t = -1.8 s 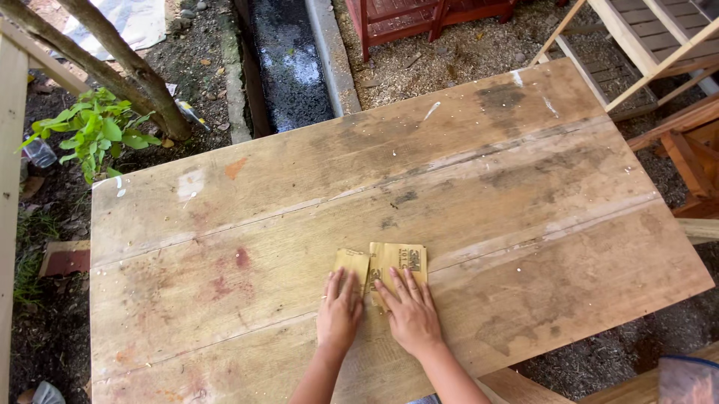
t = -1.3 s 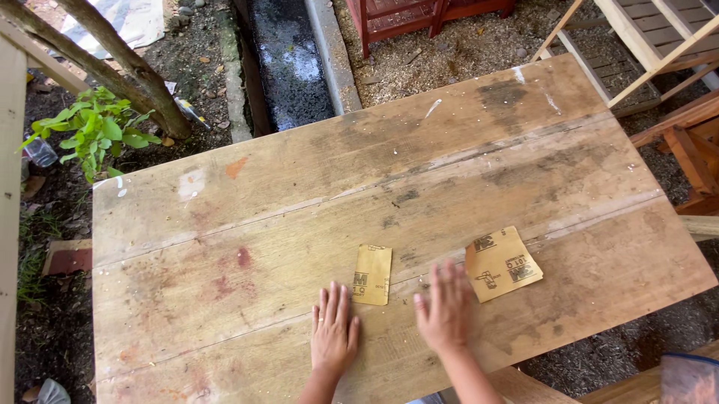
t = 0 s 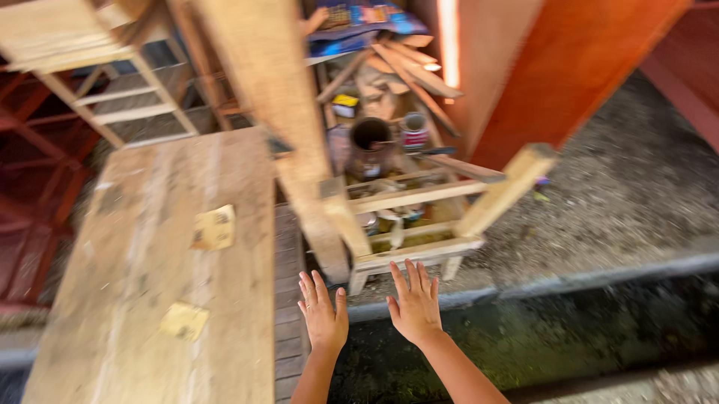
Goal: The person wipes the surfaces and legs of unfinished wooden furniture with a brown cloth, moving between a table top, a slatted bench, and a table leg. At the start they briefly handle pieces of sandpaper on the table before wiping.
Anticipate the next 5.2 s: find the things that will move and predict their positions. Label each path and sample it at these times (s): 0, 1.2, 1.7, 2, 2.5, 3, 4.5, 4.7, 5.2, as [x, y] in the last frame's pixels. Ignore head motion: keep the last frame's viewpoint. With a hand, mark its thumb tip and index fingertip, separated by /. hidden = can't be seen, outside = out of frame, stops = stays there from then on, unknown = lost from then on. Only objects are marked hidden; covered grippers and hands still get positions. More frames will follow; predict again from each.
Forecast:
left hand: [342, 287]/[311, 268] outside outside outside outside outside outside outside outside
right hand: [390, 298]/[393, 264] outside outside outside outside outside outside outside outside

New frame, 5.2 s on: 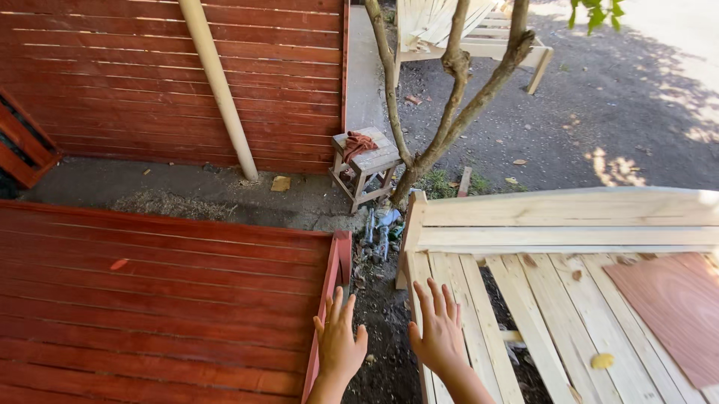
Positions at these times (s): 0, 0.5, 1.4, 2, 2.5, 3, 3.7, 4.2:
brown cloth: [358, 144] [358, 144] [358, 144] [365, 149] [335, 168] [292, 181] outside outside
left hand: [361, 327]/[351, 295] [359, 230]/[344, 206] [338, 185]/[325, 174] [340, 197]/[326, 189] [331, 188]/[318, 181] [292, 193]/[276, 187] outside outside
right hand: [412, 325]/[416, 282] [393, 218]/[390, 184] [358, 172]/[357, 151] [360, 165]/[366, 146] [330, 168]/[329, 166] [292, 182]/[289, 179] outside outside

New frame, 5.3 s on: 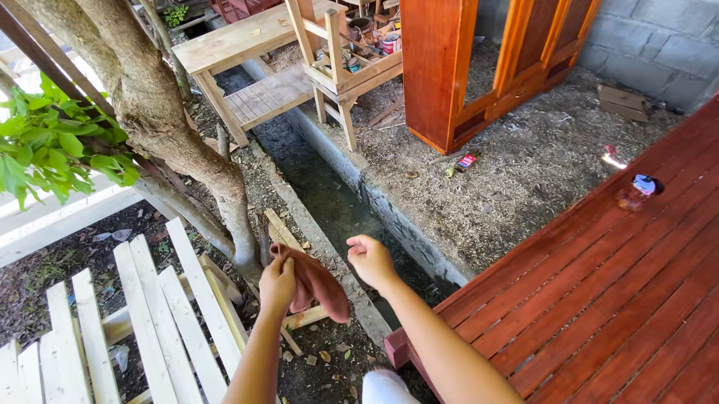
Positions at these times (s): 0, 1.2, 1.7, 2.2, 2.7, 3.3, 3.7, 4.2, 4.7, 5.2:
brown cloth: [311, 283] [369, 76] [387, 55] [423, 82] [518, 32] [542, 18] [526, 28] [485, 16] [450, 27] [361, 39]
left hand: [290, 257]/[289, 253] [360, 99]/[358, 98] [359, 103]/[355, 96] [420, 86]/[419, 79] [500, 62]/[498, 50] [533, 27]/[534, 29] [506, 23]/[504, 26] [454, 35]/[446, 39] [407, 51]/[400, 56] [363, 67]/[339, 75]
right hand: [348, 251]/[346, 239] [385, 95]/[386, 95] [403, 53]/[406, 56] [433, 91]/[436, 95] [531, 26]/[531, 30] [549, 11]/[550, 17] [514, 34]/[515, 38] [470, 31]/[470, 36] [421, 42]/[422, 46] [352, 45]/[352, 50]

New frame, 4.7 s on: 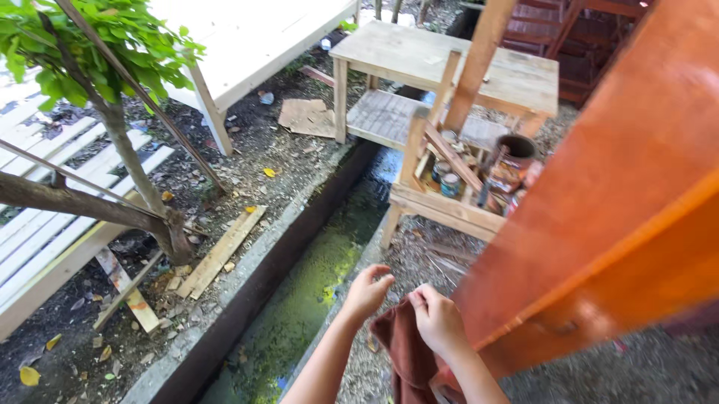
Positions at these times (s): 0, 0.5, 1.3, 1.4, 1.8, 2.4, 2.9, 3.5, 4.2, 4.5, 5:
brown cloth: [407, 350] [348, 207] [318, 84] [320, 80] [328, 62] [380, 85] [401, 94] [386, 71] [332, 50] [418, 72] [332, 42]
left hand: [394, 273]/[390, 264] [346, 219]/[319, 197] [309, 92]/[311, 97] [301, 79]/[309, 81] [315, 54]/[320, 55] [350, 75]/[352, 71] [326, 78]/[324, 81] [319, 70]/[320, 77] [320, 53]/[319, 57] [336, 52]/[335, 50] [329, 37]/[329, 35]
right hand: [411, 289]/[414, 293] [376, 181]/[370, 186] [348, 58]/[341, 58] [355, 66]/[350, 67] [351, 70]/[356, 81] [382, 80]/[396, 82] [394, 93]/[415, 88] [383, 74]/[393, 69] [335, 56]/[337, 47] [417, 69]/[430, 65] [334, 44]/[335, 40]

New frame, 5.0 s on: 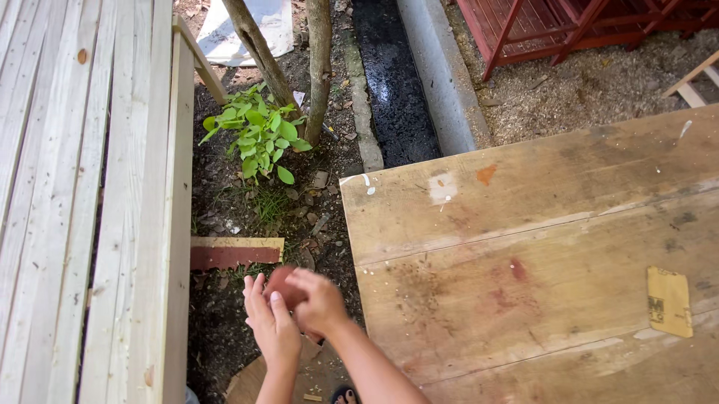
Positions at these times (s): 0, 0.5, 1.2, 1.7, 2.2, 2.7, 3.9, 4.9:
brown cloth: [288, 292] [594, 250] [272, 243] [565, 177] [362, 180] [444, 197] [390, 299] [415, 206]
left hand: [275, 295]/[261, 275] [366, 256]/[340, 238] [367, 270]/[340, 252] [354, 262]/[337, 248] [353, 259]/[336, 246] [352, 246]/[338, 233] [276, 309]/[272, 272] [356, 184]/[366, 159]
right hand: [299, 295]/[286, 274] [580, 246]/[618, 232] [288, 237]/[268, 222] [549, 174]/[573, 165] [383, 199]/[372, 183] [442, 223]/[434, 202] [407, 310]/[401, 288] [398, 217]/[415, 190]

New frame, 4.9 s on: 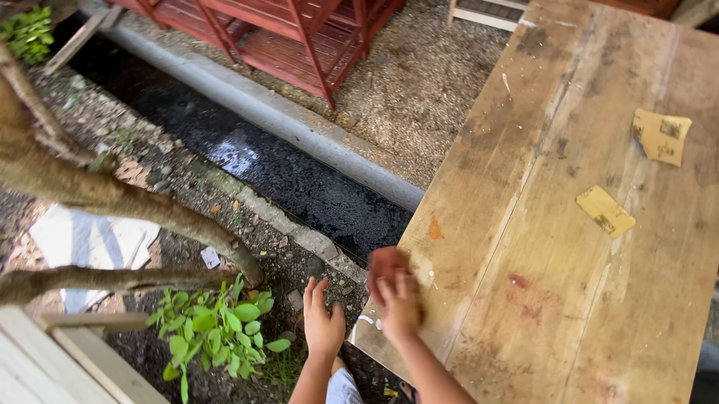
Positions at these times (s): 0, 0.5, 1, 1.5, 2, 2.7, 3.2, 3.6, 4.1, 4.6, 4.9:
brown cloth: [389, 277] [369, 223] [508, 283] [480, 229] [503, 177] [552, 122] [524, 15] [539, 174] [528, 73] [530, 114] [424, 269]
left hand: [336, 306]/[324, 280] [291, 238]/[288, 210] [349, 193]/[353, 166] [403, 178]/[412, 156] [437, 119]/[448, 97] [482, 51]/[494, 34] [525, 3]/outside [530, 41]/[549, 32] [516, 29]/[534, 22] [527, 67]/[548, 62] [508, 130]/[529, 133]
right hand: [385, 296]/[377, 267] [374, 226]/[384, 212] [492, 271]/[531, 285] [440, 222]/[484, 219] [468, 169]/[506, 170] [520, 111]/[554, 115] [516, 23]/[526, 12] [522, 171]/[543, 166] [507, 68]/[519, 64] [505, 115]/[526, 105] [423, 251]/[427, 273]

